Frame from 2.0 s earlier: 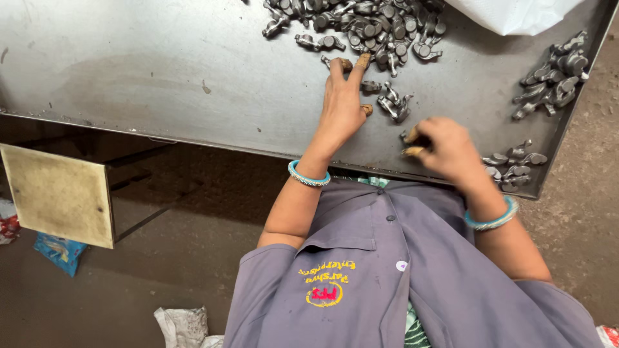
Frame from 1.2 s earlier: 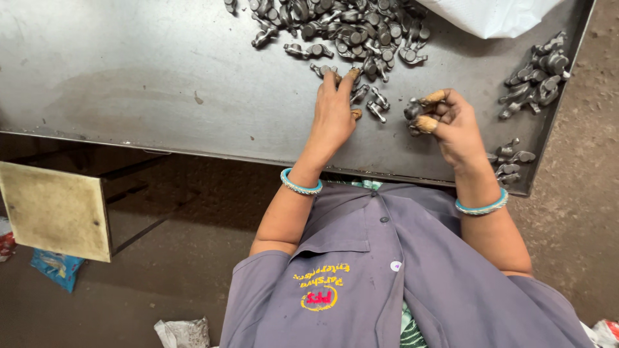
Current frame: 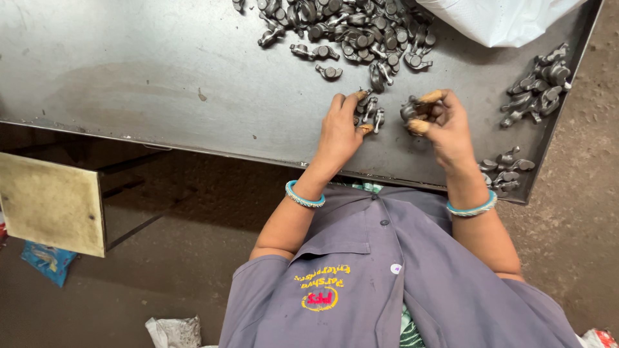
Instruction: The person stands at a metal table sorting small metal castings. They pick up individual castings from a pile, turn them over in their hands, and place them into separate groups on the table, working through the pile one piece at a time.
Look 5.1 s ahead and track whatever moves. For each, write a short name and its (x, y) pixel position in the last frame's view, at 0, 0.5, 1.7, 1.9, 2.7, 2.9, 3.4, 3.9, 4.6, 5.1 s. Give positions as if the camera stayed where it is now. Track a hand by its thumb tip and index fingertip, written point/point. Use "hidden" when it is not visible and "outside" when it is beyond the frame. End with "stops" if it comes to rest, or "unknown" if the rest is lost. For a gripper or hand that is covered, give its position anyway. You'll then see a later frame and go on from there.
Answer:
pile of small metal castings: (358, 27) (358, 27) (358, 27) (358, 27) (358, 27) (358, 27) (358, 27) (335, 7) (359, 40) (361, 60)
small metal casting: (410, 112) (404, 135) hidden hidden hidden hidden hidden hidden hidden hidden
small metal casting: (378, 119) (378, 119) (378, 119) (382, 127) (398, 122) (407, 124) hidden hidden hidden hidden
small metal casting: (369, 108) (370, 108) (410, 135) (425, 121) hidden hidden hidden hidden hidden hidden
left hand: (368, 127)/(362, 93) (365, 132)/(358, 94) (367, 127)/(366, 98) (368, 125)/(368, 98) (393, 142)/(379, 105) (392, 134)/(384, 104) (368, 110)/(353, 73) outside (338, 87)/(353, 33) outside
right hand: (409, 120)/(421, 98) (414, 135)/(408, 120) (406, 131)/(420, 120) (423, 116)/(432, 107) (413, 119)/(420, 106) (421, 118)/(419, 111) (472, 55)/(476, 43) (392, 112)/(387, 52) (400, 110)/(400, 49) (410, 109)/(406, 49)

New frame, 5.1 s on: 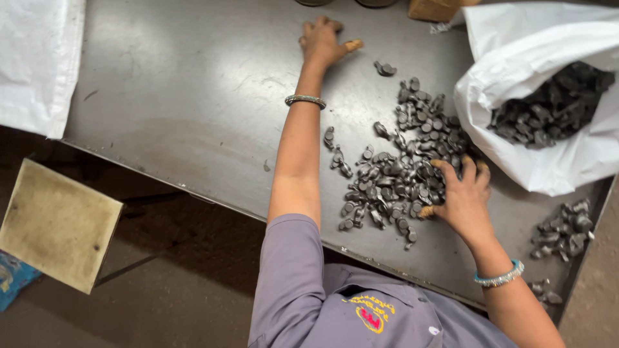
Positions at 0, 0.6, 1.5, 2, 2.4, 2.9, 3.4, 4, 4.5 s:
pile of small metal castings: (406, 164) (400, 174) (403, 183) (418, 171) stops
small metal casting: hidden hidden (387, 224) (428, 232) (430, 233) (428, 239) hidden hidden hidden
small metal casting: hidden hidden hidden hidden hidden hidden (424, 220) (439, 235) (432, 241)
left hand: (371, 41)/(346, 18) (416, 141)/(419, 121) (351, 236)/(327, 182) (384, 209)/(367, 166) (425, 249)/(424, 223) (418, 232)/(421, 230) (410, 224)/(408, 217) (403, 230)/(403, 217) (402, 241)/(408, 220)
right hand: (434, 211)/(440, 161) (418, 205)/(424, 163) (394, 233)/(395, 222) (436, 237)/(447, 222) (441, 240)/(445, 226) (438, 238)/(439, 229) (478, 221)/(486, 207) (440, 246)/(448, 233) (431, 245)/(442, 237)

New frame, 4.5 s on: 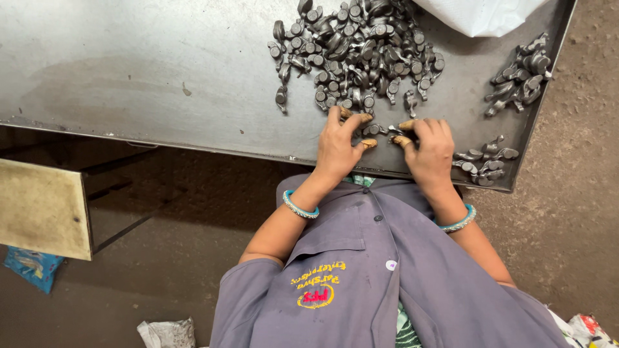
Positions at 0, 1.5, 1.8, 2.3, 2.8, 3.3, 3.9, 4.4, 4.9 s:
small metal casting: (411, 102) (410, 120) hidden hidden hidden hidden hidden hidden hidden
small metal casting: (373, 130) (381, 128) (381, 128) (401, 120) (403, 128) hidden hidden hidden hidden
small metal casting: hidden hidden hidden hidden (381, 110) (381, 110) (406, 123) (414, 128) hidden
small metal casting: hidden hidden hidden hidden hidden (374, 103) (374, 107) (385, 120) (387, 120)
left hand: (366, 141)/(366, 117) (362, 137)/(362, 115) (360, 139)/(358, 113) (365, 140)/(366, 117) (392, 137)/(390, 123) (373, 135)/(368, 115) (364, 136)/(368, 103) (377, 141)/(379, 116) (364, 130)/(360, 114)
right hand: (396, 138)/(405, 125) (416, 117)/(423, 110) (414, 99)/(433, 79) (395, 127)/(402, 108) (414, 127)/(410, 116) (434, 105)/(445, 89) (406, 125)/(413, 107) (427, 126)/(414, 123) (389, 130)/(402, 109)

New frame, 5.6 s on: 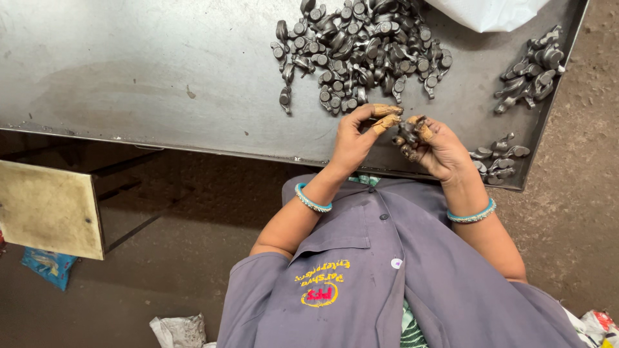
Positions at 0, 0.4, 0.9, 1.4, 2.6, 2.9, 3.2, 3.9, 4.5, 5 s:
small metal casting: (399, 88) (399, 88) (408, 99) hidden hidden hidden hidden hidden hidden hidden
small metal casting: hidden hidden hidden hidden (389, 113) (389, 113) (383, 111) (414, 122) hidden hidden
small metal casting: hidden hidden hidden hidden (379, 122) (379, 122) (379, 122) (379, 121) (379, 120) (398, 118)
left hand: (390, 121)/(396, 108) (342, 113)/(330, 88) (343, 117)/(327, 89) (342, 117)/(329, 89) (368, 133)/(363, 112) (363, 135)/(359, 114) (359, 134)/(358, 109) (368, 123)/(374, 105) (355, 121)/(356, 106) (360, 128)/(352, 109)
right hand: (419, 124)/(407, 122) (421, 91)/(438, 67) (411, 106)/(425, 93) (403, 91)/(418, 62) (404, 143)/(405, 137) (448, 74)/(463, 51) (390, 127)/(390, 108) (425, 122)/(415, 116) (369, 138)/(386, 101) (403, 125)/(407, 104)

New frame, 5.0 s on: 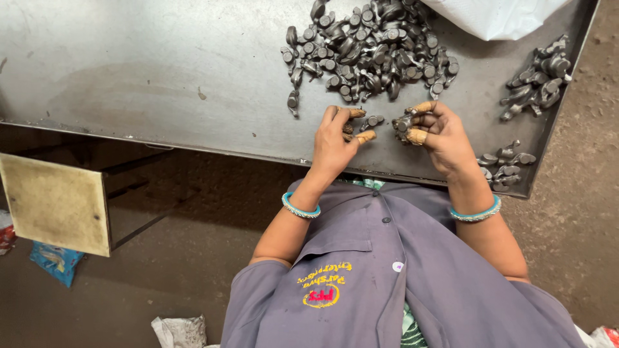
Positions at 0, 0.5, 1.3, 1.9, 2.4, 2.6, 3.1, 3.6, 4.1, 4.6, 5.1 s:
small metal casting: (403, 124) (431, 104) hidden hidden hidden hidden hidden hidden hidden hidden hidden
small metal casting: (372, 122) (370, 120) (397, 123) (395, 147) hidden hidden hidden hidden hidden hidden hidden
small metal casting: hidden hidden hidden (402, 120) (398, 120) (401, 134) (395, 147) hidden hidden hidden hidden
small metal casting: hidden hidden hidden hidden hidden (399, 110) (399, 110) (398, 116) (432, 119) (475, 48) hidden
small metal casting: hidden hidden hidden hidden hidden hidden hidden (395, 141) (395, 141) (395, 141) (407, 136)
left hand: (366, 133)/(358, 114) (364, 129)/(360, 106) (384, 130)/(378, 112) (394, 134)/(389, 122) (391, 129)/(388, 104) (382, 127)/(369, 102) (388, 138)/(387, 123) (373, 116)/(371, 100) (390, 128)/(395, 100) (383, 124)/(400, 98) (379, 124)/(392, 104)
right hand: (409, 131)/(413, 110) (438, 106)/(439, 90) (420, 130)/(422, 101) (410, 147)/(414, 141) (431, 115)/(429, 96) (417, 131)/(419, 114) (405, 152)/(406, 141) (396, 127)/(409, 107) (449, 119)/(438, 107) (461, 105)/(472, 85) (403, 143)/(421, 127)

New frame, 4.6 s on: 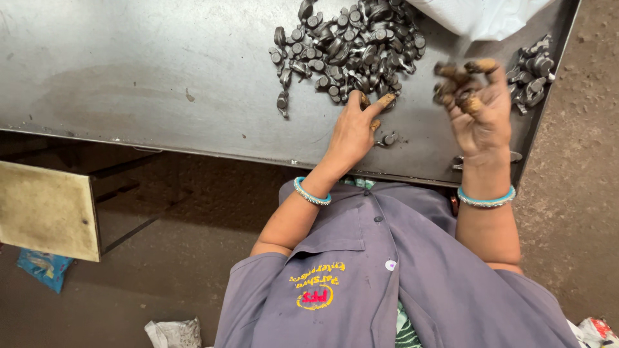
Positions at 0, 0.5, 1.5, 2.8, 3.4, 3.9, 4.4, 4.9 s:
small metal casting: (390, 102) (384, 110) (388, 120) hidden hidden hidden hidden hidden
small metal casting: hidden hidden hidden (397, 56) (426, 105) (421, 129) hidden hidden
small metal casting: hidden hidden hidden hidden (410, 110) (406, 115) (406, 121) (438, 115)
left hand: (374, 124)/(390, 97) (370, 123)/(382, 104) (375, 128)/(368, 116) (357, 106)/(359, 67) (359, 109)/(358, 82) (360, 117)/(359, 91) (358, 122)/(357, 99) (367, 126)/(365, 105)
right hand: (449, 104)/(460, 84) (394, 142)/(412, 126) (394, 134)/(402, 107) (409, 77)/(392, 52) (442, 114)/(431, 98) (427, 130)/(428, 114) (411, 131)/(419, 118) (449, 112)/(438, 106)

